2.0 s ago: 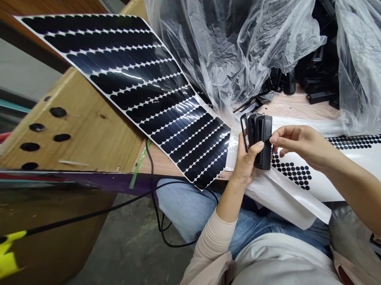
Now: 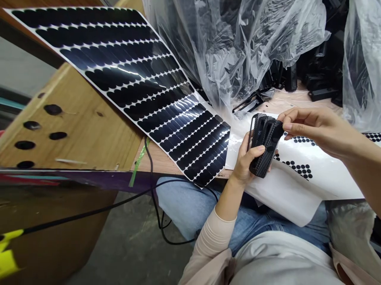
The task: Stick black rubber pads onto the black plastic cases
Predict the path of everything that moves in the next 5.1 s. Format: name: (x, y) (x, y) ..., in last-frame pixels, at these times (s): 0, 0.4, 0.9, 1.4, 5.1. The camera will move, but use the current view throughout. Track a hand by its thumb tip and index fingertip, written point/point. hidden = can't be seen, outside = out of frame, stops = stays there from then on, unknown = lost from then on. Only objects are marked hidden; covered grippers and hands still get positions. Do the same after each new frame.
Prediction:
white sheet of small round black pads: (333, 163) (333, 163) (333, 163) (333, 163) (380, 168)
left hand: (266, 145)/(261, 134) (265, 145)/(262, 134) (266, 145)/(261, 134) (266, 146)/(261, 135) (324, 130)/(317, 130)

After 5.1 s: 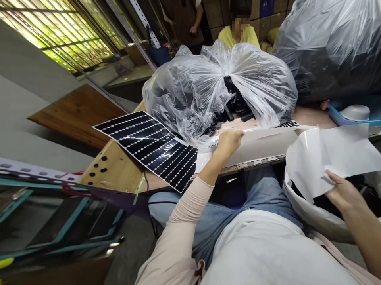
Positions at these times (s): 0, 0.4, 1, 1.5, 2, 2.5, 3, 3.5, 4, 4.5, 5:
sheet of black oval rubber pads: (156, 147) (156, 147) (156, 147) (156, 147) (156, 147) (156, 147) (156, 147) (160, 158) (95, 146) (228, 220) (238, 164)
white sheet of small round black pads: (262, 143) (253, 118) (253, 124) (253, 148) (246, 153) (250, 144) (221, 174) stops
blank white backing sheet: hidden (311, 148) (276, 152) hidden hidden hidden hidden hidden hidden hidden hidden
left hand: (240, 135)/(243, 136) (234, 119)/(237, 121) (236, 121)/(240, 124) (246, 153)/(250, 154) (242, 175)/(248, 172) (246, 164)/(252, 162) (194, 151)/(188, 143) (124, 148)/(125, 146) outside (209, 186)/(203, 166) (227, 146)/(215, 117)

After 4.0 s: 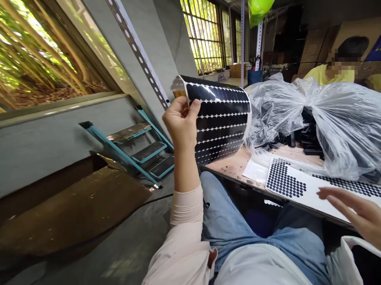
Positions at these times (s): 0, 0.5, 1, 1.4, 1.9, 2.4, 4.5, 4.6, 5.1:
sheet of black oval rubber pads: (217, 120) (289, 234) (301, 189) (277, 200) (274, 195) (275, 193) (276, 187) stops
left hand: (198, 98)/(194, 99) (307, 191)/(290, 171) (302, 167)/(305, 136) (272, 178)/(269, 168) (267, 166)/(262, 158) (294, 185)/(295, 187) (289, 177)/(289, 181) (290, 178)/(290, 182) (285, 171)/(286, 176)
right hand: (327, 203)/(320, 195) (320, 232)/(306, 181) (336, 184)/(321, 168) (293, 192)/(287, 181) (288, 187)/(288, 184) (289, 185)/(285, 180) (298, 137)/(301, 132) (302, 143)/(307, 137) (294, 156)/(293, 157)

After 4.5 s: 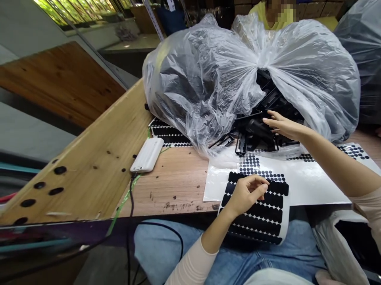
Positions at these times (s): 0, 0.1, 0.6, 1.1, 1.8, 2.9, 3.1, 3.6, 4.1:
black plastic case: hidden hidden (257, 143) (254, 176) (241, 168) (249, 171) (249, 170) (250, 171) (247, 170)
left hand: (269, 186)/(269, 187) (270, 186)/(270, 188) (262, 179)/(263, 181) (231, 169)/(259, 167) (236, 164)/(248, 173) (246, 167)/(254, 174) (246, 168)/(254, 173) (247, 168)/(256, 167) (249, 168)/(254, 173)
right hand: (262, 119)/(263, 109) (269, 126)/(271, 114) (264, 147)/(263, 148) (260, 183)/(257, 185) (260, 162)/(264, 163) (249, 171)/(257, 173) (248, 172)/(255, 172) (245, 172)/(254, 173) (272, 166)/(275, 166)

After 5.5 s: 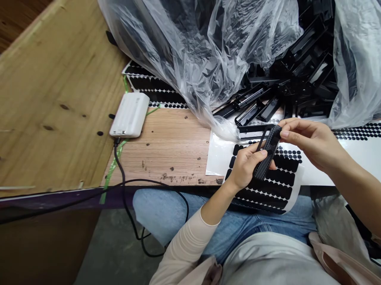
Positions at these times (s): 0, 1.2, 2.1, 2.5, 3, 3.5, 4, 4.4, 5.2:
black plastic case: (266, 152) (267, 153) (256, 145) (251, 142) (251, 142) (252, 142) (252, 142) (254, 143) (261, 143)
black plastic case: (255, 132) (255, 132) (283, 196) (263, 147) (262, 146) (264, 147) (263, 148) (265, 148) (274, 154)
left hand: (269, 149)/(271, 158) (270, 151)/(272, 159) (243, 136)/(264, 148) (269, 147)/(262, 144) (261, 137)/(260, 137) (264, 141)/(261, 137) (265, 140)/(261, 137) (266, 141)/(261, 139) (274, 147)/(268, 143)
right hand: (280, 134)/(282, 137) (273, 134)/(273, 118) (293, 200)/(270, 189) (273, 121)/(271, 116) (279, 148)/(284, 150) (268, 149)/(273, 148) (264, 148)/(271, 149) (267, 147)/(273, 145) (298, 136)/(301, 140)

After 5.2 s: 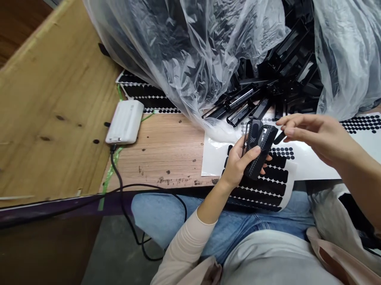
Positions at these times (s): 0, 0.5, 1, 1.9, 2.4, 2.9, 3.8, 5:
black plastic case: (252, 142) (250, 142) (250, 143) (247, 141) (236, 137) (233, 138) (236, 141) (237, 140)
black plastic case: (261, 152) (258, 151) (258, 151) (257, 148) (246, 140) (241, 143) stops
black plastic case: hidden hidden hidden (290, 101) (260, 138) (250, 146) stops
left hand: (263, 146)/(260, 142) (257, 142)/(258, 136) (260, 143)/(259, 134) (257, 143)/(253, 137) (249, 140)/(247, 132) (249, 137)/(244, 135) (246, 136)/(246, 133) (246, 135)/(247, 133)
right hand: (284, 133)/(288, 138) (269, 131)/(272, 135) (267, 133)/(273, 135) (280, 113)/(283, 117) (270, 162)/(263, 157) (269, 135)/(269, 138) (249, 148)/(258, 150) (286, 158)/(286, 159)

